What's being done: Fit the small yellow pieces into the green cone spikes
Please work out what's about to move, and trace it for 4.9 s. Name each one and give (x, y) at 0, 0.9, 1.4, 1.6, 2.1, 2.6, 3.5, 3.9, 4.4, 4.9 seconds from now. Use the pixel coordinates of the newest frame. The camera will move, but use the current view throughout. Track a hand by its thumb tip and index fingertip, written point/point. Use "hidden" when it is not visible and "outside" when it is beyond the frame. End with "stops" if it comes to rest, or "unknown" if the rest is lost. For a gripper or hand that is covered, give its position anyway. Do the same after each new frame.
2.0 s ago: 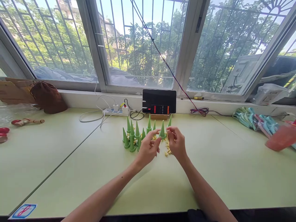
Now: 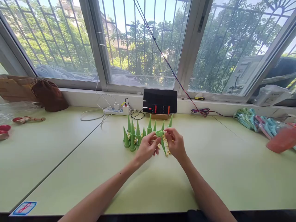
green cone spike with hinged cap: (162, 141) (160, 135) (161, 139) (161, 138) (161, 134) (161, 133) (164, 141) (162, 134) (159, 134) (162, 137)
left hand: (164, 139)/(160, 141) (157, 131)/(161, 148) (159, 133)/(163, 142) (161, 135)/(161, 142) (160, 138)/(164, 135) (158, 132)/(158, 145) (165, 140)/(160, 143) (162, 137)/(161, 136) (156, 130)/(163, 146) (160, 134)/(163, 141)

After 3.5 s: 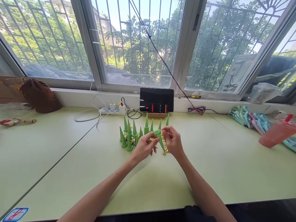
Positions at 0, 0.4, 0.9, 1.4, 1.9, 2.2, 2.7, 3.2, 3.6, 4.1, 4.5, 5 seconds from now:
green cone spike with hinged cap: (160, 140) (158, 133) (156, 134) (158, 137) (158, 132) (158, 133) (159, 134) (157, 135) (159, 140) (158, 141) (158, 140) (158, 143)
left hand: (161, 139)/(157, 142) (159, 136)/(157, 135) (153, 130)/(160, 145) (157, 133)/(159, 141) (161, 138)/(160, 136) (160, 138)/(161, 133) (156, 138)/(161, 132) (158, 133)/(159, 144) (160, 137)/(157, 142) (161, 136)/(156, 141) (160, 136)/(159, 133) (160, 137)/(160, 130)

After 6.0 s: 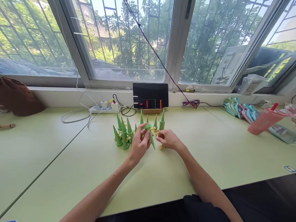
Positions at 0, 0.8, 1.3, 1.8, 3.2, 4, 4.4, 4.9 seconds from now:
green cone spike with hinged cap: (151, 135) (151, 134) (149, 133) (149, 133) (152, 153) stops
small yellow pin: hidden (155, 132) (157, 127) (158, 125) (158, 127) (154, 132) (153, 131) (156, 126)
left hand: (152, 131)/(150, 125) (151, 133)/(151, 126) (150, 133)/(151, 126) (150, 133)/(149, 125) (155, 137)/(154, 134) (154, 135)/(155, 140) (152, 133)/(152, 139) (153, 136)/(153, 140)
right hand: (158, 138)/(161, 140) (156, 134)/(158, 137) (157, 127)/(159, 132) (160, 125)/(159, 127) (159, 125)/(157, 129) (156, 129)/(155, 134) (154, 131)/(153, 134) (157, 127)/(155, 128)

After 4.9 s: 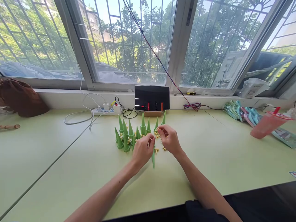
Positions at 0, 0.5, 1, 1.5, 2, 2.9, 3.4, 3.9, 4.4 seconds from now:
green cone spike with hinged cap: (153, 156) (153, 152) (154, 148) (151, 136) (148, 134) stops
small yellow pin: (158, 129) (159, 128) (159, 128) (160, 127) (159, 131) (153, 133) stops
left hand: (155, 138)/(154, 142) (157, 149)/(154, 143) (158, 151)/(158, 145) (156, 138)/(152, 131) (155, 136)/(150, 128) stops

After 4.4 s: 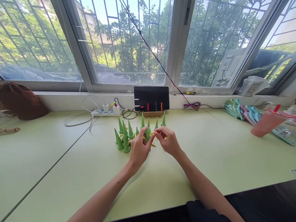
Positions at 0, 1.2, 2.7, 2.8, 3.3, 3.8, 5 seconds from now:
right hand: (156, 133)/(155, 135) (155, 133)/(161, 142) (157, 131)/(161, 140) (157, 131)/(161, 140) (156, 133)/(156, 137) (155, 134)/(155, 134) (156, 133)/(157, 139)

